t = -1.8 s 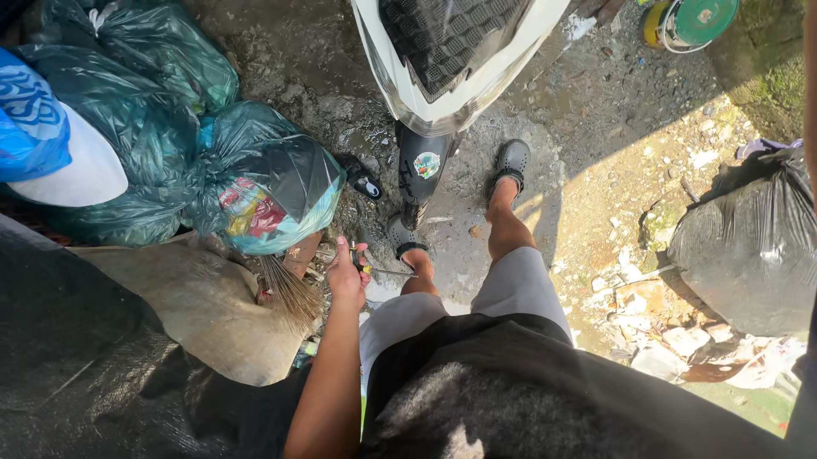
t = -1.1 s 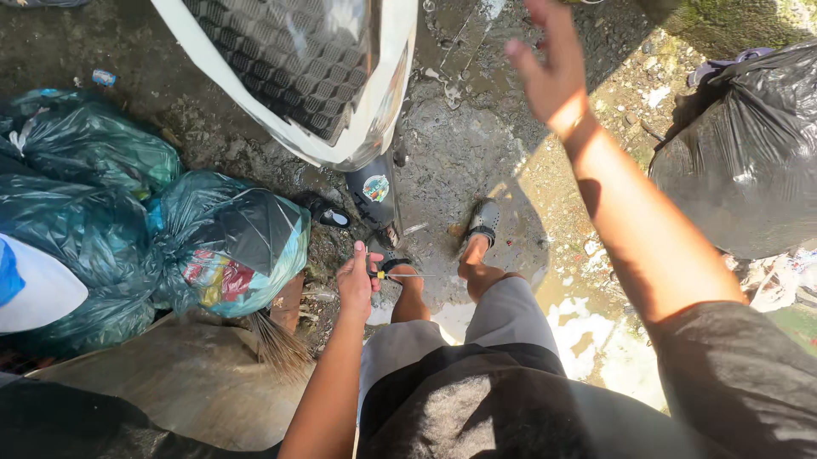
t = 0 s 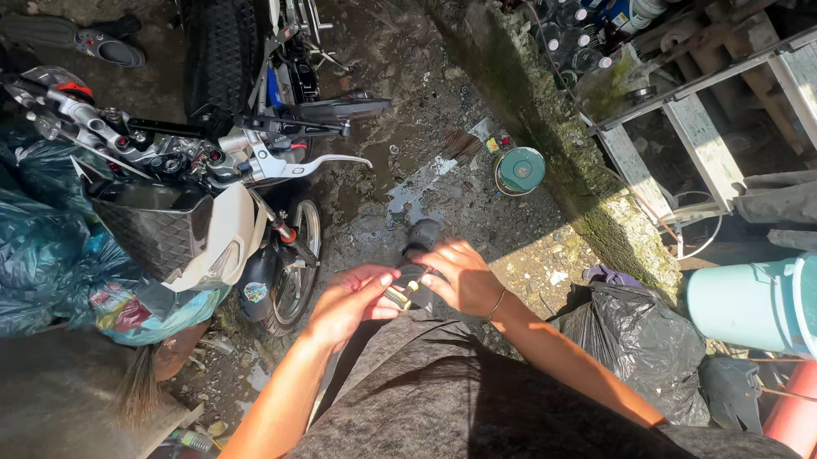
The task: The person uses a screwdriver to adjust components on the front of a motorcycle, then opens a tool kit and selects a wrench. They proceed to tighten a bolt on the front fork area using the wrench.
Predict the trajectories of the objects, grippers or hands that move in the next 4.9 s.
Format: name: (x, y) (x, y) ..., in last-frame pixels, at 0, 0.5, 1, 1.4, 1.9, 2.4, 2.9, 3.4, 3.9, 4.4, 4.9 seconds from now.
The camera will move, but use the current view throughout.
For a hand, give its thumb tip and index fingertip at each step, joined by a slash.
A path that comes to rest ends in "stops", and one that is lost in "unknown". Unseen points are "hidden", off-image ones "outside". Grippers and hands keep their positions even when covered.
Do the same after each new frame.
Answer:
yellow-collared screwdriver shaft: (414, 284) (296, 165) outside outside outside outside (146, 5) stops
black and yellow screwdriver handle: (397, 297) (282, 210) outside outside outside (72, 37) stops
black storage compartment lid: (223, 64) (223, 64) (223, 64) (155, 131) (104, 112) (120, 156) (83, 175) stops
silver locking pliers: hidden hidden hidden hidden hidden (150, 125) (150, 125) (159, 146) outside outside (76, 2)
black and yellow Stanley wrench roll: hidden hidden hidden hidden hidden (100, 106) (100, 106) (100, 106) (179, 166) (188, 176) (181, 162)
left hand: (385, 278)/(397, 277) (248, 178)/(268, 182) outside (179, 56)/(134, 55) (111, 55)/(76, 52) (114, 134)/(71, 137) (123, 87)/(102, 95) (189, 102)/(181, 119) (186, 157)/(186, 166) (190, 166)/(194, 175) (189, 157)/(194, 163)
right hand: (424, 282)/(418, 263) (304, 161)/(282, 141) outside outside outside (194, 26)/(183, 25) (207, 135)/(185, 145) (206, 143)/(201, 144) outside outside (136, 40)/(125, 39)

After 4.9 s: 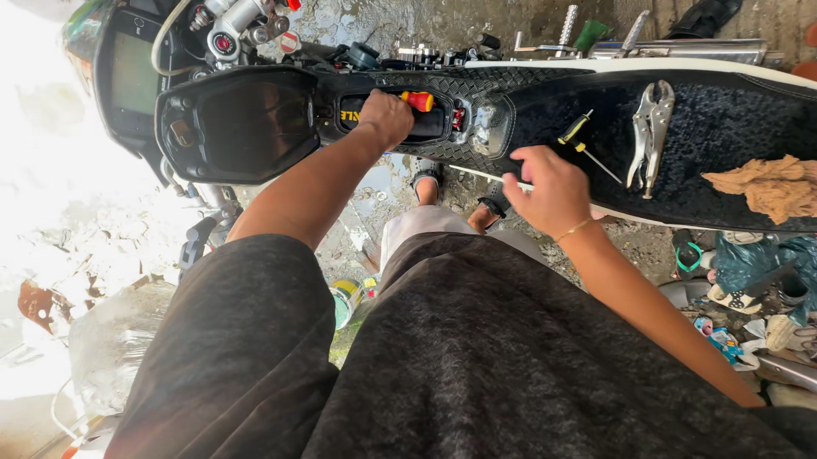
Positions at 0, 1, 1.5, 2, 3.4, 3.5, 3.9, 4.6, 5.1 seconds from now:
black and yellow Stanley wrench roll: (389, 119) (509, 210) (535, 203) (413, 202) (349, 215) (349, 215) (342, 213) (380, 181) (416, 184)
left hand: (399, 124)/(396, 122) (514, 249)/(483, 200) (506, 242)/(519, 183) (424, 231)/(415, 208) (369, 261)/(358, 238) (368, 261)/(357, 236) (364, 258)/(352, 231) (402, 227)/(374, 197) (426, 222)/(424, 187)
right hand: (507, 174)/(516, 155) (510, 216)/(512, 203) (521, 204)/(505, 206) (442, 195)/(440, 198) (407, 106)/(406, 102) (403, 102)/(402, 98) (404, 97)/(405, 94) (400, 205)/(408, 189) (448, 203)/(454, 213)

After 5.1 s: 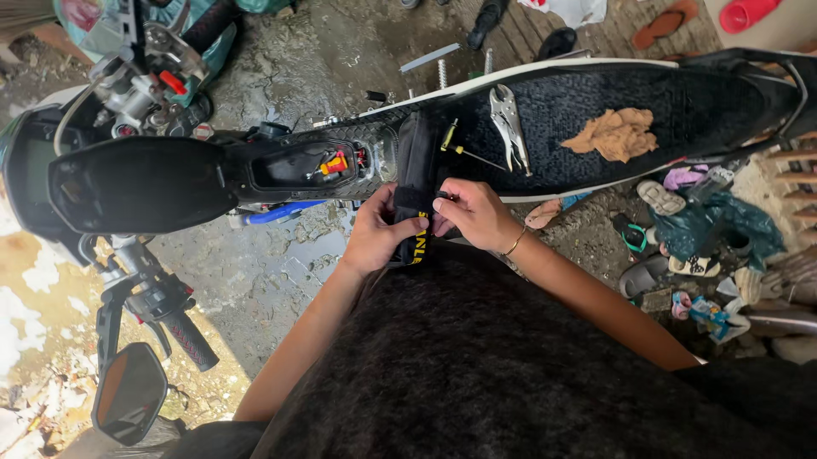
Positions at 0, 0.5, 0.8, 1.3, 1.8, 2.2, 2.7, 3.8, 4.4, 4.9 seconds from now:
black and yellow Stanley wrench roll: (414, 189) (440, 215) (468, 228) (418, 271) (422, 234) (488, 212) (471, 200) (583, 161) (595, 158) (580, 137)
left hand: (424, 223)/(417, 193) (430, 278)/(449, 225) (439, 286)/(446, 198) (437, 275)/(455, 233) (386, 266)/(436, 226) (470, 218)/(500, 180) (471, 173)/(471, 164) (513, 152)/(510, 146) (528, 145)/(513, 137) (511, 141)/(510, 138)
right hand: (440, 205)/(445, 213) (476, 203)/(467, 195) (492, 199)/(487, 174) (476, 270)/(470, 268) (587, 227)/(565, 237) (791, 436)/(670, 384) (629, 222)/(641, 192) (661, 172)/(656, 149) (672, 149)/(678, 151) (530, 199)/(529, 196)

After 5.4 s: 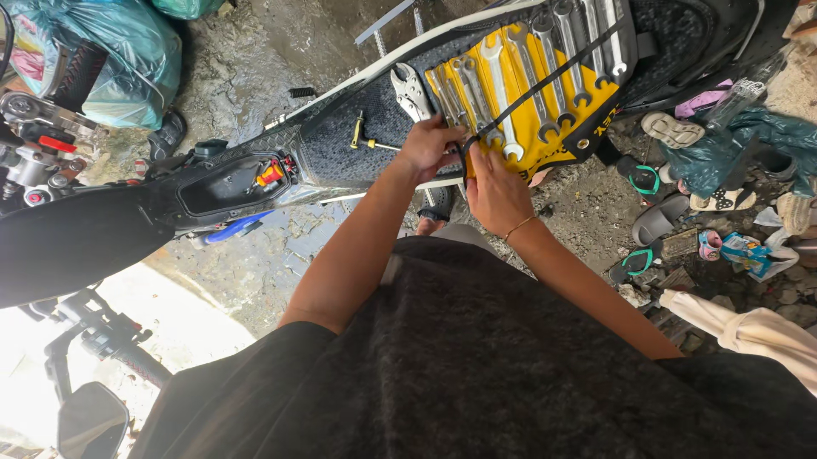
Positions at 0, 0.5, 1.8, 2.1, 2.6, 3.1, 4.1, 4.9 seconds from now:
black and yellow Stanley wrench roll: (526, 92) (522, 88) (515, 97) (514, 101) (523, 122) (511, 106) (484, 90) (511, 308)
small silver L-shaped hex wrench: hidden hidden hidden (457, 164) (447, 185) (485, 190) hidden (329, 348)
left hand: (463, 128)/(466, 124) (462, 137)/(462, 131) (433, 121)/(449, 129) (435, 122)/(448, 130) (441, 120)/(449, 130) (444, 130)/(439, 127) (427, 147)/(417, 124) (355, 317)/(365, 298)
right hand: (468, 183)/(473, 143) (466, 180)/(471, 132) (462, 165)/(461, 154) (458, 167)/(461, 163) (452, 188)/(453, 186) (473, 179)/(469, 176) (438, 141)/(451, 107) (331, 352)/(324, 350)

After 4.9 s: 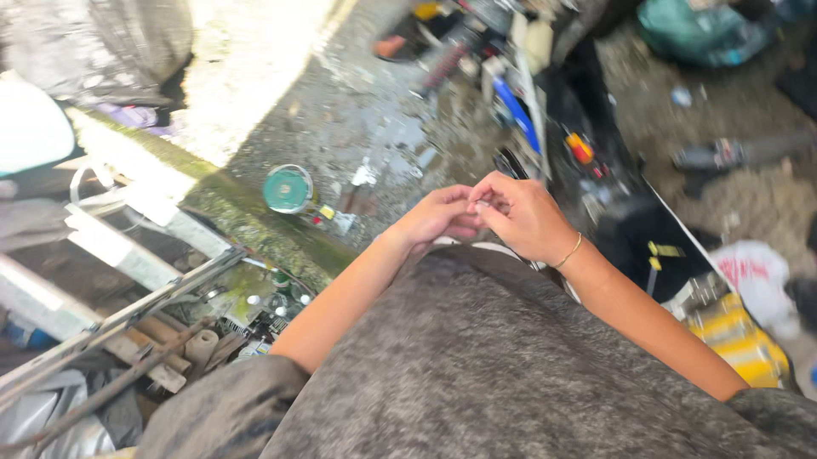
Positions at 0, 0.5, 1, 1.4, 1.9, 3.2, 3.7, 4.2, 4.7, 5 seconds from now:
small silver L-shaped hex wrench: (480, 207) (266, 214) (410, 163) (319, 30) outside hidden hidden outside outside (596, 1)
left hand: (472, 204)/(484, 199) (204, 252)/(235, 234) (117, 1)/outside outside outside outside outside outside outside outside/(600, 10)
right hand: (479, 210)/(473, 202) (282, 202)/(267, 196) (403, 160)/(408, 163) (319, 30)/(332, 44) outside outside outside outside outside outside/(595, 1)

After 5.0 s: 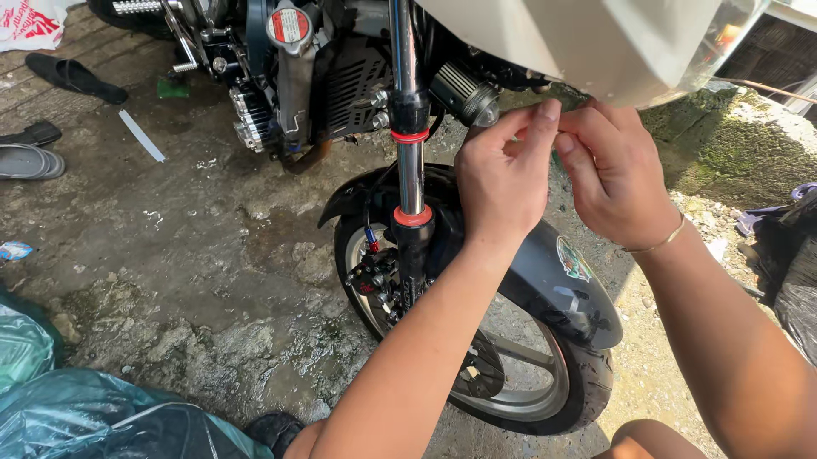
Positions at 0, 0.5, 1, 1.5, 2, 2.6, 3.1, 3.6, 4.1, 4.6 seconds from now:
small silver L-shaped hex wrench: (559, 131) (559, 117) (557, 111) (555, 105) (571, 106) (554, 126) (542, 132) (538, 131) (543, 130) (533, 139)
left hand: (555, 110)/(549, 113) (550, 98)/(557, 94) (553, 107)/(554, 104) (541, 114)/(543, 104) (544, 121)/(543, 123) (530, 125)/(518, 110) (529, 122)/(525, 113) (523, 126)/(524, 129) (512, 122)/(517, 132) (515, 138)/(528, 143)
right hand: (561, 138)/(559, 135) (557, 124)/(564, 107) (555, 127)/(563, 119) (558, 122)/(560, 129) (567, 121)/(556, 128) (563, 123)/(548, 127) (562, 123)/(545, 127) (564, 114)/(548, 120) (554, 122)/(537, 125) (566, 115)/(549, 131)

